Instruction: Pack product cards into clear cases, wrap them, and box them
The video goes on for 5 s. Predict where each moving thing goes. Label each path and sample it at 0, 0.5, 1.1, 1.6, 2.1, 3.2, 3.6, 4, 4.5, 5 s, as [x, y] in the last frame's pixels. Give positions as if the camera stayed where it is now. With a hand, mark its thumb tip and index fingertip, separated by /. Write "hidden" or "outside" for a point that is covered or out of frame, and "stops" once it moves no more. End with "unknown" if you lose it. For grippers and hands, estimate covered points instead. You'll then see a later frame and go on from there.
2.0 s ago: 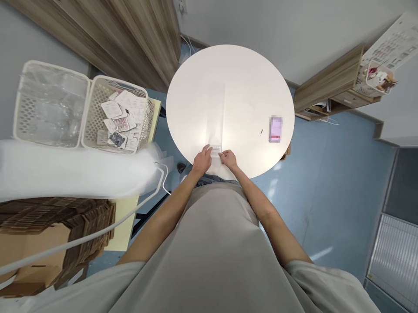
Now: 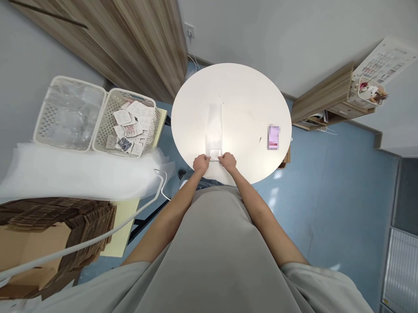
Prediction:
white foam wrap with clear card case: [214, 136] [214, 136] [216, 145] [217, 143] [216, 142] [215, 148] [217, 143] [218, 158] [216, 159] [216, 154]
left hand: [209, 157]/[208, 160] [211, 157]/[216, 151] [213, 165]/[212, 162] [210, 155]/[208, 153] [212, 157]/[216, 150] [210, 156]/[207, 155] [212, 152]/[216, 150] [211, 174]/[216, 162] [213, 168]/[214, 159] [212, 154]/[208, 156]
right hand: [219, 157]/[221, 160] [219, 160]/[216, 154] [220, 166]/[219, 162] [220, 154]/[223, 157] [218, 159]/[216, 151] [220, 152]/[222, 148] [221, 152]/[217, 149] [220, 173]/[218, 162] [222, 168]/[220, 162] [223, 154]/[223, 158]

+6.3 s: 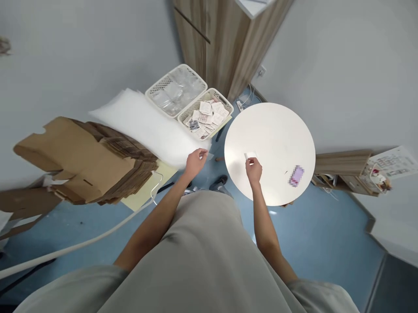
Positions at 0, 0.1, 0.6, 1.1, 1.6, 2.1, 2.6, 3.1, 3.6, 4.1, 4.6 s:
brown cardboard mailer box: [75, 158] [75, 158] [75, 158] [75, 158] [82, 159] [30, 159] [182, 126] [273, 161] [269, 172] [256, 167] [259, 170]
left hand: [207, 153]/[208, 153] [196, 151]/[198, 151] [131, 167]/[131, 164] [126, 174]/[128, 170] [119, 172]/[129, 170] [26, 173]/[45, 159] [187, 160]/[201, 161] [265, 181]/[270, 184] [252, 182]/[260, 180] [240, 175]/[245, 172] [241, 175]/[248, 171]
right hand: [249, 160]/[247, 160] [240, 157]/[239, 157] [171, 157]/[175, 157] [126, 167]/[129, 167] [133, 175]/[135, 175] [117, 169]/[119, 170] [219, 147]/[224, 152] [288, 185]/[283, 186] [279, 195]/[276, 195] [266, 191]/[263, 193] [266, 173]/[277, 168]

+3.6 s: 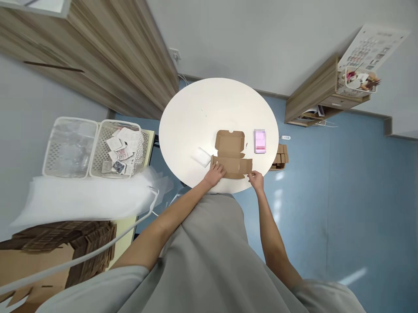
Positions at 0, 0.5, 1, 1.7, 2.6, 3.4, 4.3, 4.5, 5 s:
brown cardboard mailer box: [231, 156] [219, 159] [220, 161] [219, 164] [220, 163] [221, 161] [217, 160] [219, 162] [219, 163]
left hand: [219, 177]/[226, 170] [203, 178]/[209, 171] [204, 178]/[211, 169] [207, 176]/[210, 169] [210, 174]/[207, 171] [207, 174]/[207, 173] [206, 174]/[206, 174] [207, 174]/[206, 173] [214, 180]/[213, 160]
right hand: [250, 174]/[248, 175] [239, 176]/[237, 180] [226, 160]/[235, 148] [219, 184]/[227, 159] [219, 182]/[226, 159] [239, 172]/[242, 169] [222, 167]/[226, 153] [221, 182]/[226, 159] [222, 181]/[225, 160]

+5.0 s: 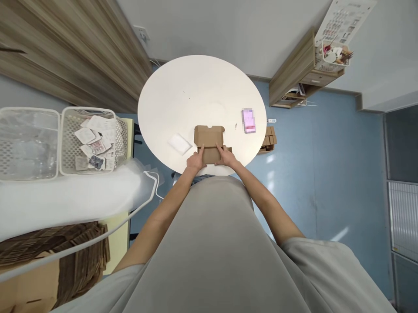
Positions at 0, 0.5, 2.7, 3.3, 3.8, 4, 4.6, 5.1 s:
white foam wrap with clear card case: [180, 143] [180, 143] [181, 141] [205, 152] [214, 154] stops
left hand: [207, 165]/[203, 145] [205, 165]/[203, 147] [186, 147]/[179, 147] [197, 157]/[195, 151] [204, 153]/[201, 148] [205, 156]/[204, 152] [200, 157]/[198, 151] [200, 161]/[200, 158]
right hand: [215, 165]/[216, 143] [234, 156]/[234, 156] [232, 158]/[234, 163] [211, 154]/[214, 141] [215, 155]/[219, 157] [216, 157]/[219, 160] [221, 155]/[225, 155] [223, 159]/[224, 161]

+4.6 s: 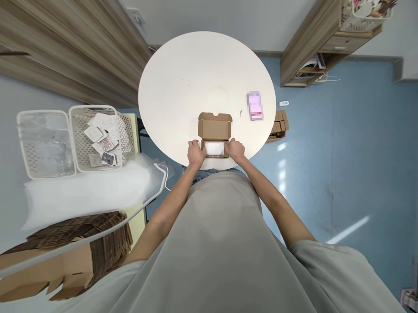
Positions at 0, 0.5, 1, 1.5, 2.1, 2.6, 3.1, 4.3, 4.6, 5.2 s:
brown cardboard mailer box: [215, 136] [215, 137] [216, 137] [219, 132] [219, 143] [219, 145] [220, 149] [221, 147] [221, 144] [221, 141]
left hand: [204, 149]/[202, 143] [204, 153]/[204, 150] [202, 132]/[200, 128] [207, 129]/[204, 117] [210, 152]/[209, 137] [207, 158]/[210, 150] [209, 159]/[211, 156] [209, 150]/[208, 147] [210, 147]/[208, 141] [210, 145]/[208, 140]

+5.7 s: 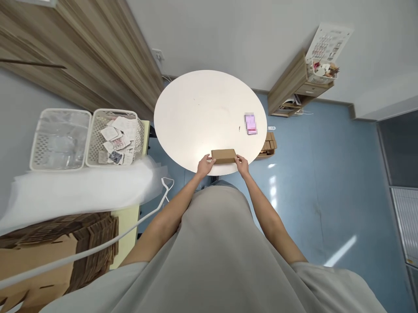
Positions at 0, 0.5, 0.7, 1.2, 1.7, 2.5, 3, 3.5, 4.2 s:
brown cardboard mailer box: [223, 156] [229, 177] [236, 176] [268, 175] [287, 172] [288, 154] [282, 149] [264, 152] [260, 153]
left hand: [214, 160]/[212, 155] [220, 179]/[219, 175] [225, 179]/[225, 174] [259, 175]/[258, 172] [279, 173]/[275, 172] [280, 152]/[277, 153] [279, 151]/[272, 152] [261, 153]/[260, 154] [258, 154]/[257, 153]
right hand: [235, 155]/[234, 156] [236, 184]/[241, 184] [245, 184]/[249, 182] [278, 184]/[278, 183] [299, 178]/[296, 178] [299, 151]/[300, 156] [288, 151]/[291, 152] [267, 152]/[269, 154] [261, 153]/[261, 154]

